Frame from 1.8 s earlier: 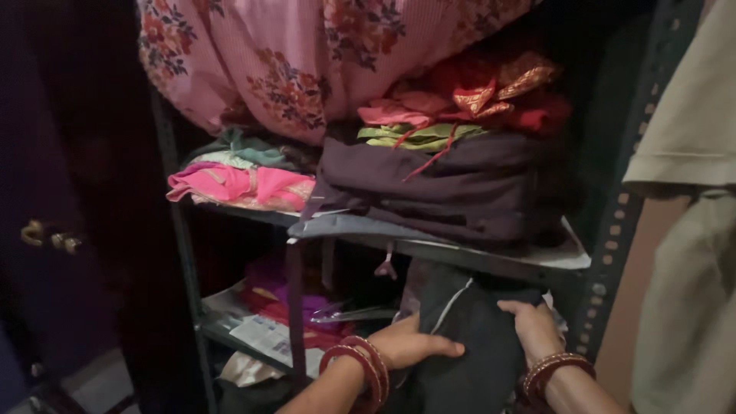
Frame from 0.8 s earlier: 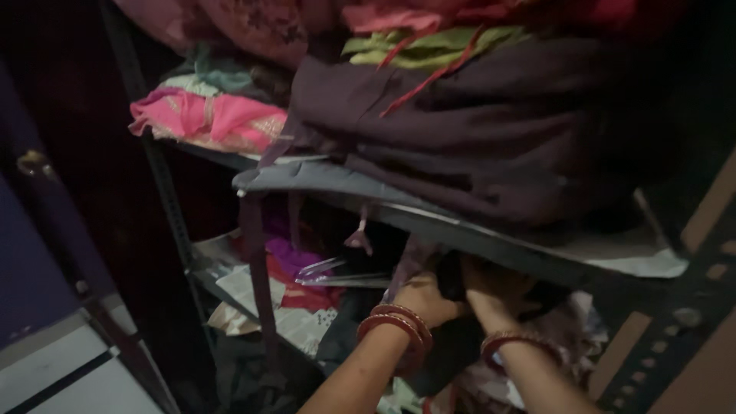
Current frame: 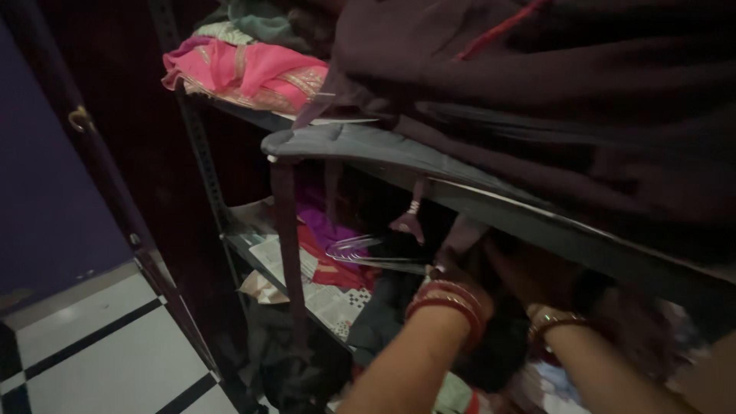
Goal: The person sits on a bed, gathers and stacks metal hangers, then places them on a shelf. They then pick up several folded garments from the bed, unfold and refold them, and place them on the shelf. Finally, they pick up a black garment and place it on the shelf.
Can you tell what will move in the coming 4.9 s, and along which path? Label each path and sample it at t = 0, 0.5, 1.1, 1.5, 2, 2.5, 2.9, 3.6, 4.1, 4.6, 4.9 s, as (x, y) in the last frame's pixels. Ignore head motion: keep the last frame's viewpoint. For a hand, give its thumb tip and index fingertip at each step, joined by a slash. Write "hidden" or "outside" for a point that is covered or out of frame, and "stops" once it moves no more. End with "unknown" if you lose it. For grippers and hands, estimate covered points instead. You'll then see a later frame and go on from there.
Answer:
folded black garment: (497, 328) (537, 330) (538, 315) hidden hidden hidden hidden hidden hidden hidden hidden
left hand: (474, 316)/(474, 300) (498, 321)/(481, 288) (516, 323)/(474, 279) (261, 365)/(272, 325) outside outside unknown
right hand: (504, 243)/(514, 243) (498, 182)/(512, 167) (504, 210)/(515, 186) (289, 306)/(286, 280) outside outside unknown

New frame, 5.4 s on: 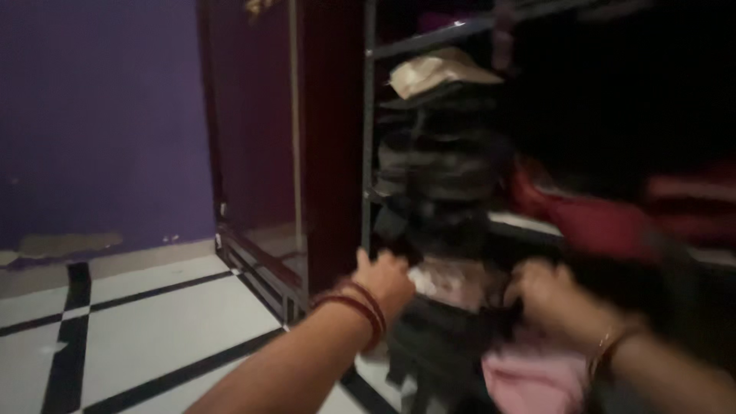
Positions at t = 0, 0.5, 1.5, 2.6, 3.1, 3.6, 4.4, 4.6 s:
black backpack: (443, 339) (443, 339) (498, 320) (435, 360) outside outside outside outside
folded pale pink towel: (454, 287) (454, 287) (454, 287) (435, 295) (254, 350) (186, 372) outside outside
crumpled cream cloth: hidden (454, 257) (454, 257) (419, 272) (276, 370) stops
folded white cloth: hidden hidden hidden (433, 258) (360, 363) stops
left hand: (384, 306)/(399, 288) outside/(271, 385) (486, 325)/(496, 284) (417, 330)/(415, 327) (222, 355)/(229, 352) (123, 353)/(120, 355) (247, 394)/(250, 396) (368, 401)/(371, 396)
right hand: (521, 311)/(507, 292) (710, 408)/(647, 376) (563, 324)/(567, 295) (443, 370)/(475, 322) (271, 403)/(285, 381) outside outside/(339, 366) outside/(456, 382)

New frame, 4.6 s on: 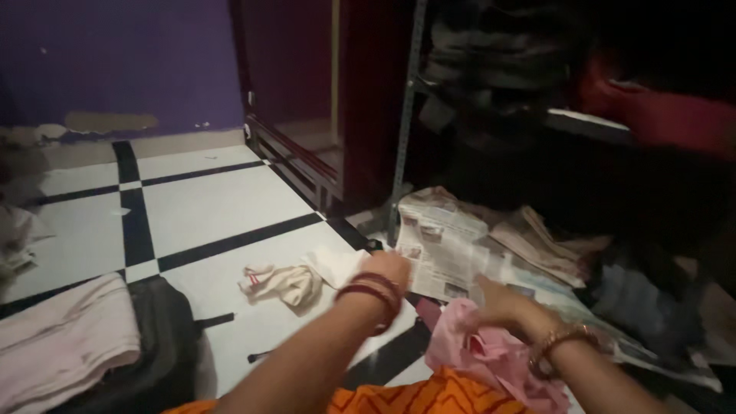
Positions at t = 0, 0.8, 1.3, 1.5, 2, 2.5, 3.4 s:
pink cloth bag: (489, 351) (437, 271) (306, 256) (297, 213) stops
crumpled brownish newspaper: (543, 247) (543, 247) (543, 247) (543, 247) (543, 247) (543, 247) (666, 210)
dark grey cloth: (638, 305) (638, 305) (638, 305) (638, 305) (638, 305) outside outside
left hand: (396, 278)/(398, 276) (387, 218)/(393, 206) (307, 178)/(304, 168) (334, 178)/(345, 161) (461, 202)/(459, 192) (656, 272)/(653, 240) (644, 251)/(638, 248)
right hand: (457, 327)/(474, 278) (522, 282)/(516, 233) (488, 223)/(490, 179) (481, 212)/(479, 176) (548, 231)/(555, 204) (702, 291)/outside (720, 323)/outside

